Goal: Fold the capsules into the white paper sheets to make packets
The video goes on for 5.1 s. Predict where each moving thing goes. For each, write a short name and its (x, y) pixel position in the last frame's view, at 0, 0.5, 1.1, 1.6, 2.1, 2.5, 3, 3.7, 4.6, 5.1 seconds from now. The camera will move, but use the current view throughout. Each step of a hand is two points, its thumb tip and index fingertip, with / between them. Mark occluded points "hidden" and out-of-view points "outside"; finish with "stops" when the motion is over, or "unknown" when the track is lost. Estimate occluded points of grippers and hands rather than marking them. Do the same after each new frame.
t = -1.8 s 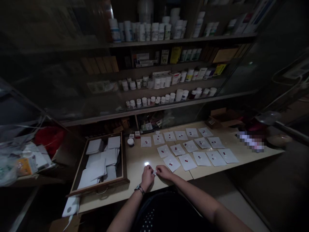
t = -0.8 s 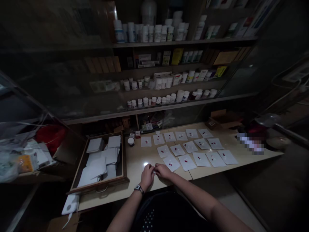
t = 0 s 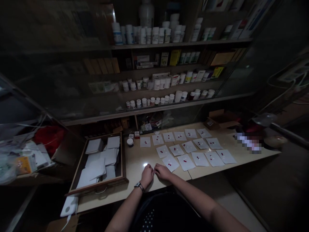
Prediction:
small folded white paper packet: (154, 170) (153, 169) (153, 169) (154, 164) (161, 133) stops
white paper sheet with red capsules: (170, 163) (170, 163) (170, 163) (170, 163) (170, 163) (170, 163) (170, 165) (158, 171) (156, 170) (156, 169)
left hand: (153, 171)/(154, 174) (150, 171)/(152, 170) (151, 171)/(153, 169) (156, 165)/(153, 163) (156, 154)/(157, 149) (157, 154)/(157, 148) (169, 174)/(170, 165) (157, 181)/(158, 175) (155, 179)/(155, 178) (154, 175)/(155, 177)
right hand: (155, 172)/(155, 173) (156, 171)/(154, 167) (156, 171)/(154, 169) (156, 167)/(155, 163) (164, 133)/(162, 132) (165, 133)/(163, 130) (174, 161)/(171, 161) (164, 173)/(161, 173) (163, 179)/(159, 176) (161, 173)/(159, 173)

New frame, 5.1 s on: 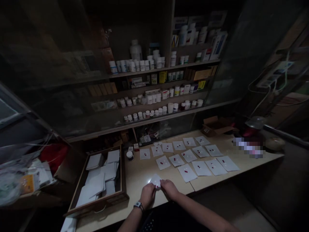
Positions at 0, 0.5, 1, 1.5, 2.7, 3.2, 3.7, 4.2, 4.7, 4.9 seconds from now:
left hand: (155, 189)/(156, 191) (151, 182)/(154, 185) (151, 183)/(153, 185) (155, 190)/(157, 183) (159, 192)/(161, 190) (161, 193)/(162, 194) (158, 188)/(160, 190) (156, 184)/(157, 178) stops
right hand: (162, 187)/(161, 187) (161, 180)/(159, 182) (160, 179)/(159, 181) (161, 180)/(158, 179) (165, 192)/(160, 187) (163, 187)/(160, 186) unknown

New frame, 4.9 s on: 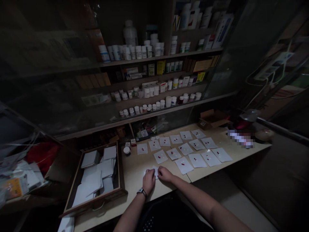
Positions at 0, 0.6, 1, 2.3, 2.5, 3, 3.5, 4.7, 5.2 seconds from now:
left hand: (153, 177)/(155, 171) (155, 184)/(159, 180) (155, 184)/(157, 178) (156, 187)/(156, 176) (157, 188)/(156, 176) (156, 182)/(157, 177) (155, 178)/(158, 180) (153, 180)/(155, 175) (155, 184)/(155, 177)
right hand: (159, 176)/(158, 176) (158, 176)/(158, 176) (158, 177)/(158, 175) (163, 188)/(157, 179) (164, 190)/(157, 179) (158, 170)/(155, 168) (156, 170)/(153, 169) (155, 177)/(155, 178) (156, 179)/(155, 178)

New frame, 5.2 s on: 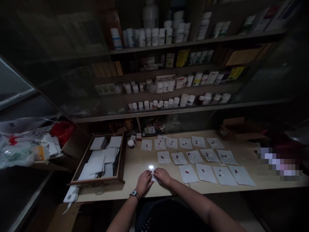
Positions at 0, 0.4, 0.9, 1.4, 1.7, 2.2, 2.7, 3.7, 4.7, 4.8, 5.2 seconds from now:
left hand: (152, 182)/(154, 176) (152, 180)/(153, 173) (152, 180)/(153, 176) (152, 181)/(154, 177) (153, 180)/(154, 176) (154, 181)/(153, 179) (153, 182)/(155, 179) (152, 185)/(155, 177) (156, 190)/(158, 179) (156, 190)/(159, 179) (153, 188)/(157, 180)
right hand: (154, 178)/(153, 176) (155, 176)/(154, 177) (155, 177)/(155, 177) (155, 176)/(155, 176) (155, 175)/(155, 175) (156, 176)/(156, 177) (157, 171)/(155, 172) (158, 178)/(156, 178) (162, 179)/(158, 171) (163, 177)/(159, 171) (163, 176)/(159, 172)

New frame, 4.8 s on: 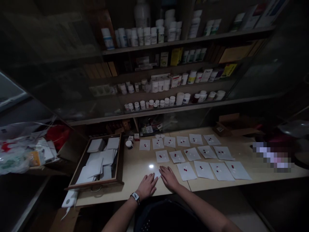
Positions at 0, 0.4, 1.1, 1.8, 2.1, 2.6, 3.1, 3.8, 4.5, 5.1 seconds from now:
left hand: (155, 189)/(158, 178) (152, 187)/(156, 179) (156, 186)/(158, 177) (155, 186)/(157, 177) (156, 185)/(158, 179) (156, 187)/(158, 177) (156, 188)/(158, 177) (157, 184)/(159, 175) (155, 183)/(156, 180) (158, 182)/(158, 181)
right hand: (162, 176)/(158, 170) (161, 174)/(158, 171) (158, 169)/(156, 167) (157, 170)/(156, 171) (157, 172)/(156, 173) (157, 174)/(157, 176) (162, 185)/(156, 177) (163, 181)/(158, 178) unknown

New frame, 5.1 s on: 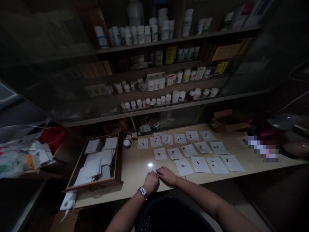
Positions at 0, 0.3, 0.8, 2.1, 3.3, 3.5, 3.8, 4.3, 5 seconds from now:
left hand: (157, 180)/(157, 178) (157, 180)/(158, 177) (154, 176)/(155, 176) (152, 172)/(152, 165) (152, 170)/(151, 164) (150, 170)/(152, 164) (153, 172)/(152, 164) stops
right hand: (159, 177)/(156, 176) (159, 177)/(156, 176) (157, 174)/(156, 175) (156, 171)/(155, 172) (156, 169)/(154, 169) (156, 168)/(154, 169) (156, 169)/(155, 168) (159, 169)/(157, 168) (159, 173)/(159, 171)

